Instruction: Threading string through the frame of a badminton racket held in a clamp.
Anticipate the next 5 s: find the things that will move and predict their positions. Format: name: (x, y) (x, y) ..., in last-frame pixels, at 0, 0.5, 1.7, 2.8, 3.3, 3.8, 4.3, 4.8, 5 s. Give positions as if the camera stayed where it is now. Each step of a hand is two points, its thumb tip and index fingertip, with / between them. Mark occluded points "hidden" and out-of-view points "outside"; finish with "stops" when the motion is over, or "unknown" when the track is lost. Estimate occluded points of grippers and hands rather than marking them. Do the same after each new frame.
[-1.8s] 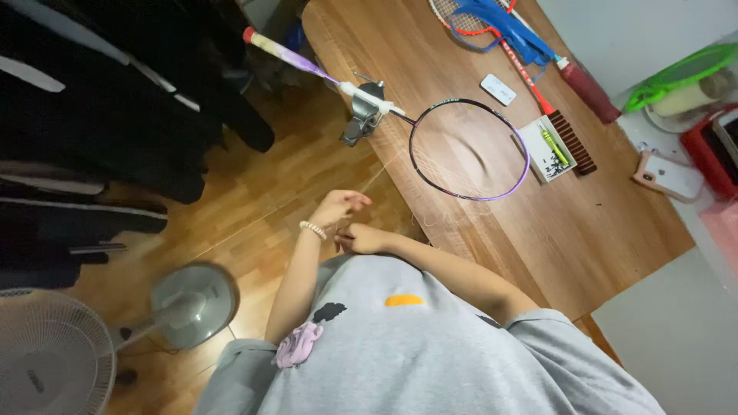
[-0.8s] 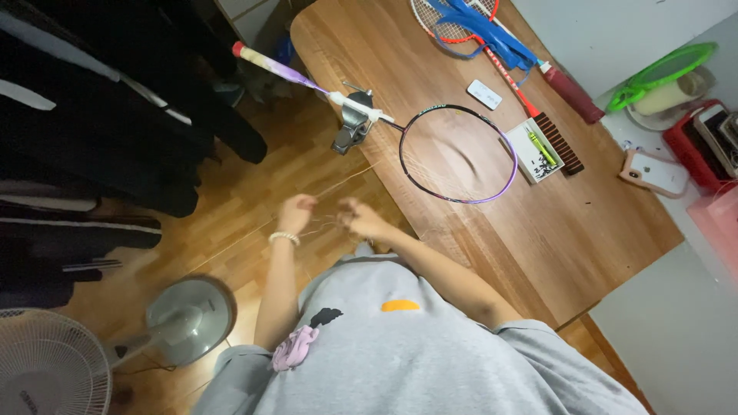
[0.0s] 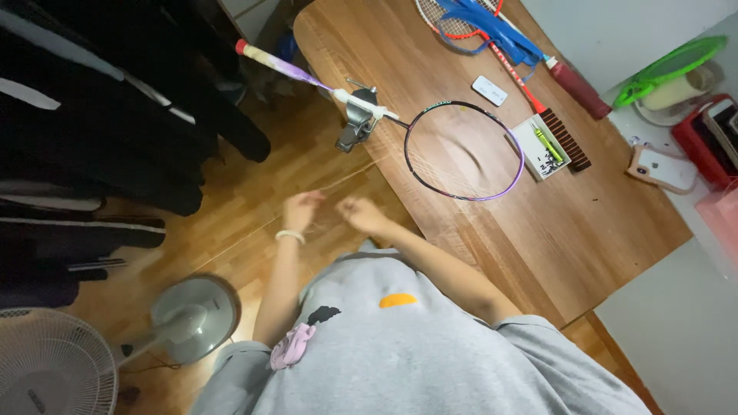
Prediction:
thin white racket string: (346, 179) (348, 197) (341, 176) (350, 184) (378, 182) (343, 172) (357, 191) (379, 177) (376, 186)
left hand: (315, 199)/(321, 196) (318, 196)/(322, 210) (280, 203)/(283, 204) (298, 196)/(304, 193) (367, 181)/(369, 185) (243, 219)/(241, 225) (339, 218)/(341, 220) (302, 222)/(297, 220) (359, 203)/(363, 206)
right hand: (341, 210)/(337, 208) (329, 240)/(322, 244) (365, 192)/(361, 170) (394, 165)/(384, 160) (353, 255)/(344, 258) (394, 161)/(385, 151) (346, 248)/(341, 246) (365, 195)/(360, 197) (347, 251)/(339, 255)

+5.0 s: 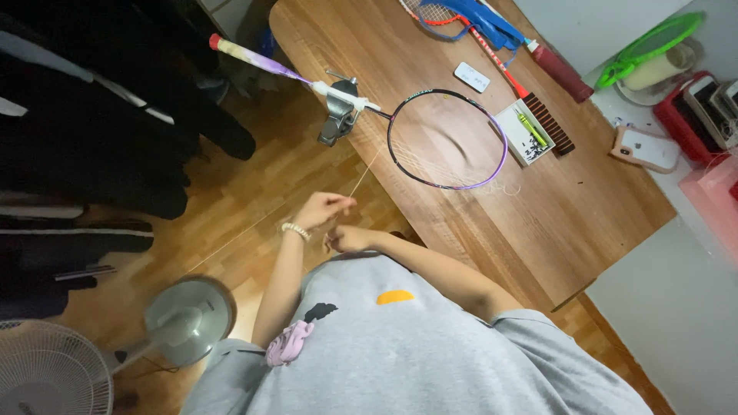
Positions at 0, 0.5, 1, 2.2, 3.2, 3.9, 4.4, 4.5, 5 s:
thin white racket string: (361, 180) (336, 159) (411, 165) (420, 167) (418, 171) (415, 168) (415, 170) (413, 170) (359, 176)
left hand: (344, 198)/(348, 201) (212, 218)/(213, 215) (378, 145)/(378, 145) (380, 139)/(380, 138) (342, 170)/(330, 159) (301, 162)/(306, 170) (303, 168)/(308, 177) (301, 173)/(306, 175) (218, 267)/(224, 275)
right hand: (334, 247)/(327, 251) (442, 185)/(421, 169) (471, 177)/(458, 166) (504, 196)/(498, 193) (486, 175)/(477, 170) (520, 201)/(520, 199) (526, 209)/(526, 213) (479, 210)/(479, 217) (372, 152)/(358, 153)

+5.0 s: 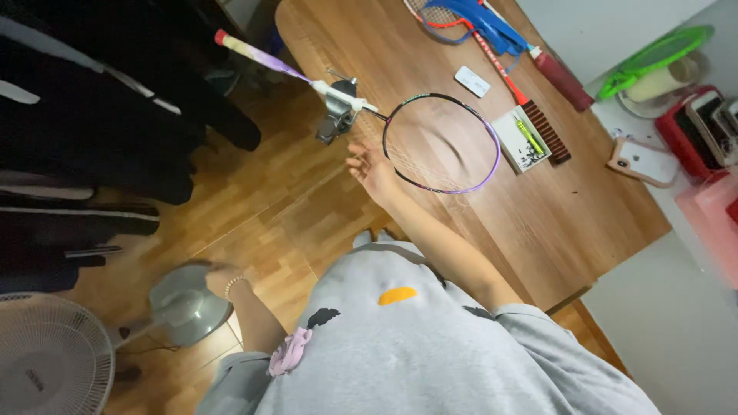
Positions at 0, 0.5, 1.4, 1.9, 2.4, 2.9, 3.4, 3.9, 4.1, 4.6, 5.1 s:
thin white racket string: (357, 171) (360, 181) (413, 166) (411, 167) (415, 165) (420, 169) (417, 167) (340, 172) (362, 154) (359, 174) (365, 177)
left hand: (214, 257)/(220, 265) (341, 196)/(348, 194) (378, 141)/(373, 122) (318, 157)/(315, 157) (218, 197)/(225, 203) (284, 178)/(284, 176) (343, 160)/(350, 160) (229, 252)/(228, 265) (245, 238)/(241, 249) (325, 200)/(332, 195) (282, 209)/(276, 203)
right hand: (371, 147)/(356, 148) (336, 235)/(326, 238) (486, 180)/(478, 174) (496, 184)/(489, 186) (586, 220)/(577, 223) (600, 239)/(591, 245) (508, 181)/(501, 178) (366, 152)/(359, 151) (350, 180)/(343, 170) (343, 210)/(344, 203) (370, 165)/(367, 175)

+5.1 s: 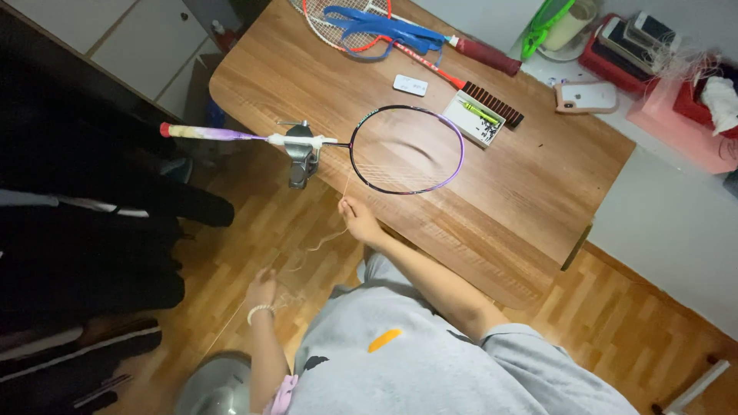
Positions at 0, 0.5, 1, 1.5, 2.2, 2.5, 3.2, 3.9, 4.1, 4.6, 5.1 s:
thin white racket string: (343, 213) (352, 192) (352, 189) (357, 184) (363, 184) stops
left hand: (274, 270)/(267, 267) (325, 200)/(333, 196) (332, 174)/(338, 170) (333, 168)/(337, 169) (334, 167)/(336, 165) (336, 166)/(337, 165) (334, 166)/(337, 165) (332, 165)/(335, 165) (333, 166)/(335, 165) (334, 166)/(334, 163) (338, 158)/(339, 149)
right hand: (342, 202)/(342, 212) (355, 206)/(355, 211) stops

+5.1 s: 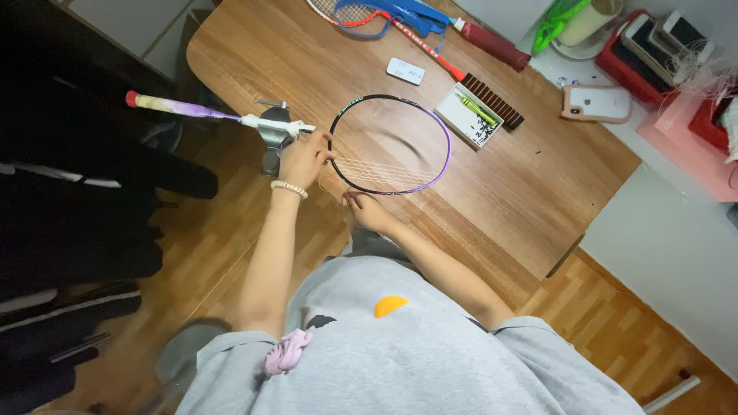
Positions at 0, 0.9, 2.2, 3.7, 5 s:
thin white racket string: (355, 171) (356, 162) (370, 163) (366, 163) (362, 165)
left hand: (327, 147)/(329, 137) (429, 151)/(434, 154) (446, 160)/(444, 159) (443, 158)/(441, 152) (436, 160)/(436, 158)
right hand: (348, 199)/(345, 204) (401, 191)/(399, 183) (453, 166)/(444, 167) stops

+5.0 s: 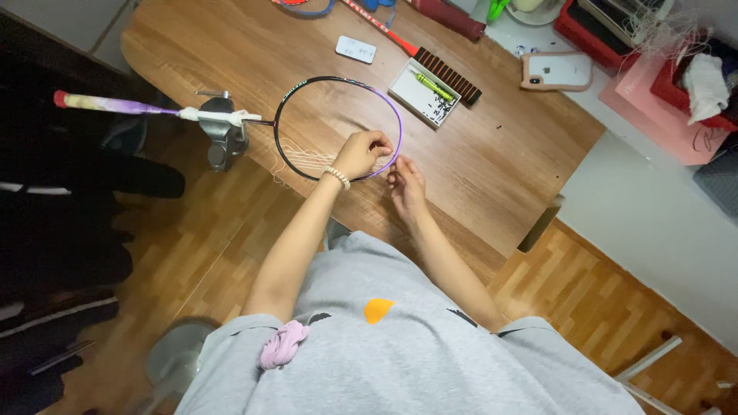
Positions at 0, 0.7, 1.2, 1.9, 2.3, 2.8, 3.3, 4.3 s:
thin white racket string: (311, 160) (309, 160) (325, 162) (343, 163) (430, 165) (441, 197) (405, 184) (460, 177)
left hand: (388, 151)/(388, 148) (393, 152)/(391, 146) (410, 169)/(398, 179) (436, 234)/(445, 232) (433, 224)/(436, 231) (398, 171)/(409, 171) (413, 262)/(421, 260) (444, 242)/(451, 241)
right hand: (401, 159)/(397, 158) (401, 160)/(399, 159) (417, 154)/(417, 155) (467, 194)/(473, 196) (483, 180)/(473, 192) (565, 213)/(566, 224) (421, 181)/(417, 191) (503, 185)/(497, 177)

